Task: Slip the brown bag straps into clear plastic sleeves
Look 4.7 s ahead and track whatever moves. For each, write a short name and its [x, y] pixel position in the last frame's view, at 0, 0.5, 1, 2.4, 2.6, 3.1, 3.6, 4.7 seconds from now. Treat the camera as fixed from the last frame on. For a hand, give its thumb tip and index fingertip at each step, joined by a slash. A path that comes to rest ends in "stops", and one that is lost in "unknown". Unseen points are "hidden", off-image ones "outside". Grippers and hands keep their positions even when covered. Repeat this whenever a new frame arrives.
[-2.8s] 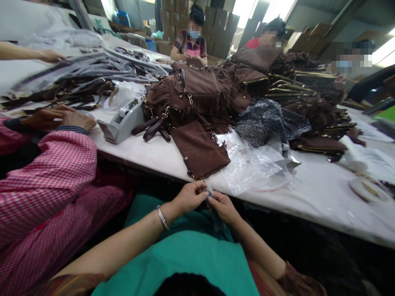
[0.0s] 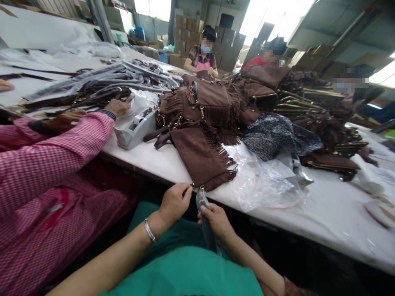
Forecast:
wrist strap in clear plastic sleeve: [207, 222] [204, 218] [199, 214] [170, 221] [176, 209] [178, 211] [169, 227] [175, 218]
left hand: [193, 189]/[194, 194] [196, 185]/[201, 183] [201, 218]/[202, 217] [184, 207]/[183, 213] [181, 208]/[181, 217] [183, 210]/[181, 221] [182, 206]/[183, 214] [185, 206]/[184, 215]
right hand: [201, 206]/[201, 211] [199, 196]/[198, 200] [196, 185]/[194, 188] [189, 208]/[182, 204] [183, 207]/[181, 207] [182, 205]/[181, 210] [184, 205]/[182, 210] [192, 208]/[184, 204]

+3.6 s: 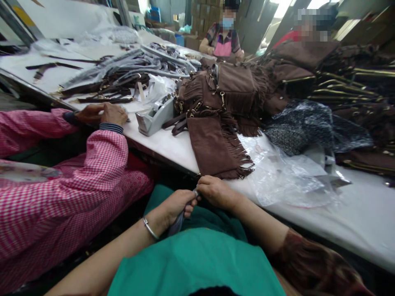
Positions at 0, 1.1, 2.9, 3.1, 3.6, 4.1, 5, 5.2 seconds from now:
wrist strap in clear plastic sleeve: [185, 209] [191, 202] hidden [201, 191] [199, 194] [199, 194] [194, 203] [190, 207]
right hand: [200, 192]/[197, 195] [208, 195]/[200, 190] [342, 188]/[339, 190] [310, 189]/[307, 189] [203, 193]/[204, 200] [200, 192]/[204, 201] [201, 196]/[201, 197] [204, 193]/[203, 193]

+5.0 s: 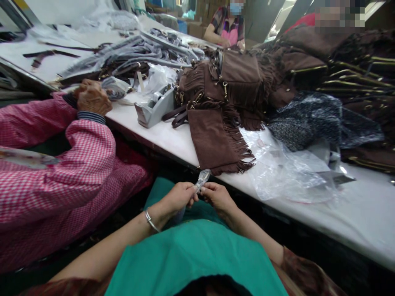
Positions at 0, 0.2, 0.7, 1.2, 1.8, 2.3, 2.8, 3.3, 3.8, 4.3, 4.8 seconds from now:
wrist strap in clear plastic sleeve: [193, 195] [188, 199] [196, 196] [203, 198] [206, 198] [212, 195] stops
left hand: [199, 186]/[198, 196] [198, 187]/[200, 192] [207, 190]/[200, 198] [211, 186]/[207, 199] [205, 173]/[206, 171] [210, 172]/[210, 180] [214, 183]/[211, 184] [212, 182]/[204, 187] [211, 183]/[203, 187] [211, 181]/[204, 186] [210, 181]/[202, 189]
right hand: [200, 188]/[199, 190] [202, 185]/[201, 186] [205, 182]/[202, 184] [212, 186]/[206, 187] [215, 188]/[211, 183] [224, 166]/[224, 172] [234, 181]/[232, 182] [298, 192]/[295, 186] [303, 179]/[302, 178] [297, 181]/[286, 172] [274, 171]/[271, 166]

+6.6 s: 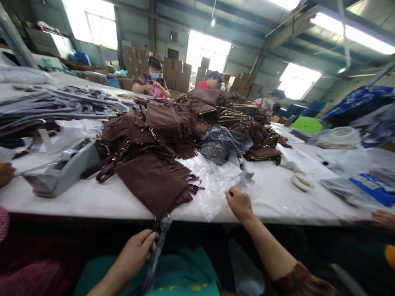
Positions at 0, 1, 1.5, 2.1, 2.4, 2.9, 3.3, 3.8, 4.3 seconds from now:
small clear plastic sleeve: [227, 192] [168, 235] [167, 247] [167, 255] [165, 256] [166, 255] [167, 255] [174, 249] [172, 250]
left hand: [159, 233]/[156, 245] [167, 239]/[167, 251] [162, 234]/[162, 245] [168, 234]/[166, 245] [166, 236]/[166, 245] [167, 235]/[166, 244] [169, 232]/[165, 242] [168, 232]/[164, 242] [171, 231]/[168, 240]

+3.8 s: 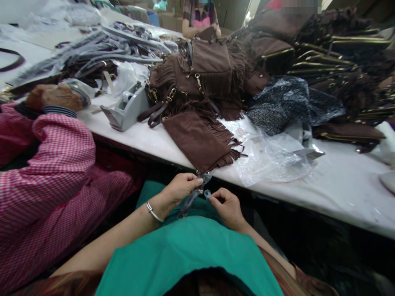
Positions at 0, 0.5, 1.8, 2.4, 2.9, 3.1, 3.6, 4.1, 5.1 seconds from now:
small clear plastic sleeve: [207, 194] [206, 194] [198, 183] [196, 186] [195, 185] [196, 184] [194, 182] [197, 184] [198, 182]
left hand: [206, 180]/[201, 187] [207, 180]/[204, 186] [201, 188]/[200, 194] [195, 189]/[198, 192] [197, 189]/[195, 195] [198, 190]/[196, 196] [196, 177]/[198, 183] [196, 177]/[198, 181] [192, 175]/[195, 179]
right hand: [210, 197]/[212, 202] [210, 198]/[212, 203] [202, 181]/[201, 187] [202, 182]/[199, 184] [202, 181]/[198, 183] [202, 180]/[199, 181] [198, 175]/[200, 178] [193, 193]/[194, 195] [198, 189]/[198, 194]

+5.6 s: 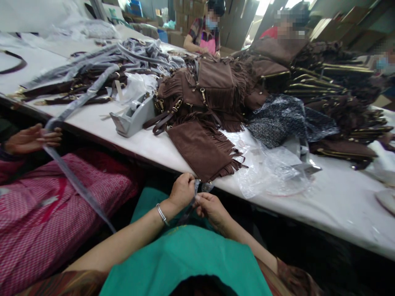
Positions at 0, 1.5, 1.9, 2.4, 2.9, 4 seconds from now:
left hand: [193, 181]/[194, 183] [202, 185]/[199, 192] [200, 187]/[195, 193] [202, 189]/[198, 193] [199, 192]/[197, 191] [201, 183]/[197, 191]
right hand: [195, 197]/[195, 202] [204, 181]/[205, 186] [209, 180]/[206, 180] [202, 184]/[195, 178] [203, 183]/[200, 181] [200, 187]/[200, 187]

